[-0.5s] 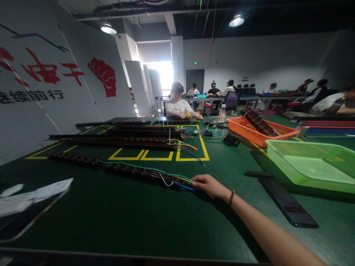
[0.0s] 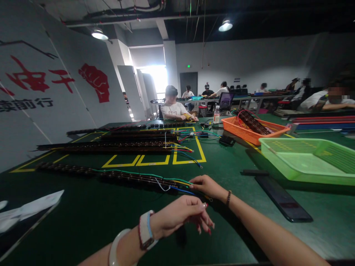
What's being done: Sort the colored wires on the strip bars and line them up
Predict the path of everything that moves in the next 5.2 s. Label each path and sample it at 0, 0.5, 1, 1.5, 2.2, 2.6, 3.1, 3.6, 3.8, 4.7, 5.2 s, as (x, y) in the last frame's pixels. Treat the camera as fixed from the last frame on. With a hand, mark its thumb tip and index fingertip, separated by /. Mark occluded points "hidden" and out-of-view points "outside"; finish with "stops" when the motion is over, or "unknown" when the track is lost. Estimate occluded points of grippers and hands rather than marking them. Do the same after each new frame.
left hand: (208, 206)/(208, 220) (208, 196)/(210, 210) (203, 196)/(212, 205) (204, 197)/(213, 206) (197, 188)/(206, 195) (189, 181)/(193, 184) (189, 181)/(194, 183) (190, 180)/(196, 183) (189, 180)/(195, 182) (190, 181)/(191, 184) (189, 178)/(195, 183)
right hand: (190, 187)/(187, 187) (190, 189)/(189, 190) (191, 191)/(191, 192) (192, 193)/(192, 192) (196, 186)/(190, 187) (193, 188)/(188, 183) (191, 193)/(186, 188) (191, 187)/(189, 184) (191, 190)/(188, 188) (194, 191)/(193, 190) (193, 186)/(195, 186)

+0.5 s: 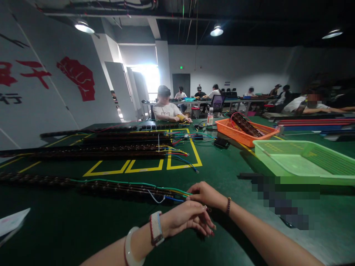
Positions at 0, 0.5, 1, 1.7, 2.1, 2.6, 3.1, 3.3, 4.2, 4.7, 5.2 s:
left hand: (208, 207)/(210, 223) (203, 207)/(212, 217) (203, 208)/(213, 218) (195, 197)/(205, 204) (185, 189)/(191, 192) (186, 189)/(191, 191) (187, 189)/(193, 192) (186, 188)/(192, 191) (187, 189)/(189, 193) (186, 186)/(193, 191) (187, 189)/(192, 192)
right hand: (187, 199)/(186, 198) (188, 200)/(188, 201) (189, 202)/(189, 201) (193, 194)/(186, 195) (190, 197)/(185, 191) (189, 203)/(183, 198) (189, 197)/(185, 193) (188, 200)/(185, 197) (192, 201)/(190, 199) (191, 195)/(192, 194) (194, 189)/(192, 189)

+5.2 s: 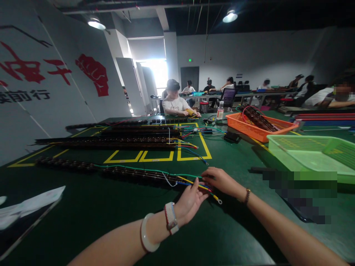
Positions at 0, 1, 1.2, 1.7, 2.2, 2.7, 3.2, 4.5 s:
right hand: (204, 178)/(202, 179) (205, 172)/(203, 171) (205, 172)/(204, 170) (205, 191)/(207, 187) (206, 177)/(209, 180) (206, 177)/(209, 181) (207, 172)/(210, 176) (207, 175)/(216, 186)

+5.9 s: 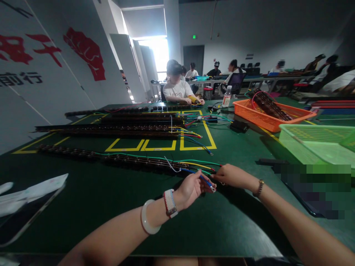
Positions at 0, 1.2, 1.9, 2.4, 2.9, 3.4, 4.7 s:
left hand: (200, 169)/(209, 179) (203, 168)/(214, 179) (219, 183)/(222, 207) (220, 182)/(220, 206) (219, 183)/(219, 207) (218, 182)/(222, 204) (197, 167)/(205, 168)
right hand: (211, 176)/(222, 185) (209, 178)/(204, 175) (210, 184)/(204, 184) (206, 167)/(201, 161) (203, 176)/(203, 176) (201, 177)/(206, 181) (209, 177)/(211, 175)

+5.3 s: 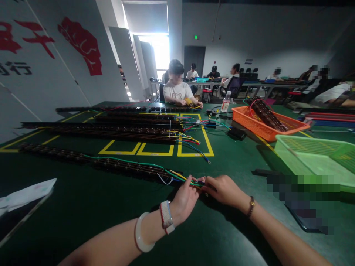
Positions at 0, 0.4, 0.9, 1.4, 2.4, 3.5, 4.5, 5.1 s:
black strip bar with colored wires: (118, 165) (116, 161) (116, 159) (115, 159) (113, 158) stops
left hand: (192, 175)/(198, 179) (192, 173)/(202, 176) (191, 173)/(197, 178) (189, 171)/(196, 175) (190, 168)/(198, 174) stops
right hand: (204, 188)/(206, 186) (209, 180)/(211, 181) (208, 169)/(209, 172) (206, 165)/(207, 168) (206, 192)/(213, 193) (209, 172)/(212, 180) (203, 168)/(207, 176) (207, 179)/(214, 189)

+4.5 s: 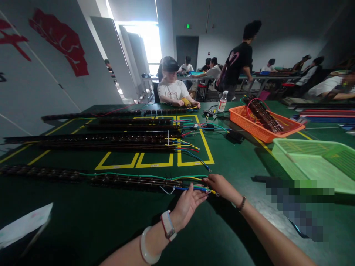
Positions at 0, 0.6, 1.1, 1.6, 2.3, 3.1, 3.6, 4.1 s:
black strip bar with colored wires: (110, 180) (110, 180) (111, 180) (112, 181) (115, 180) (121, 179) stops
left hand: (192, 182)/(201, 187) (192, 182)/(201, 187) (195, 184)/(205, 192) (195, 186)/(205, 196) (194, 184)/(203, 191) (206, 193)/(209, 211) (208, 196)/(210, 213) (209, 197)/(210, 214)
right hand: (204, 179)/(208, 186) (209, 193)/(217, 202) (212, 184)/(219, 194) (210, 187)/(216, 197) (205, 198)/(213, 208) (205, 197)/(212, 207) (205, 197)/(212, 207) (210, 183)/(212, 190)

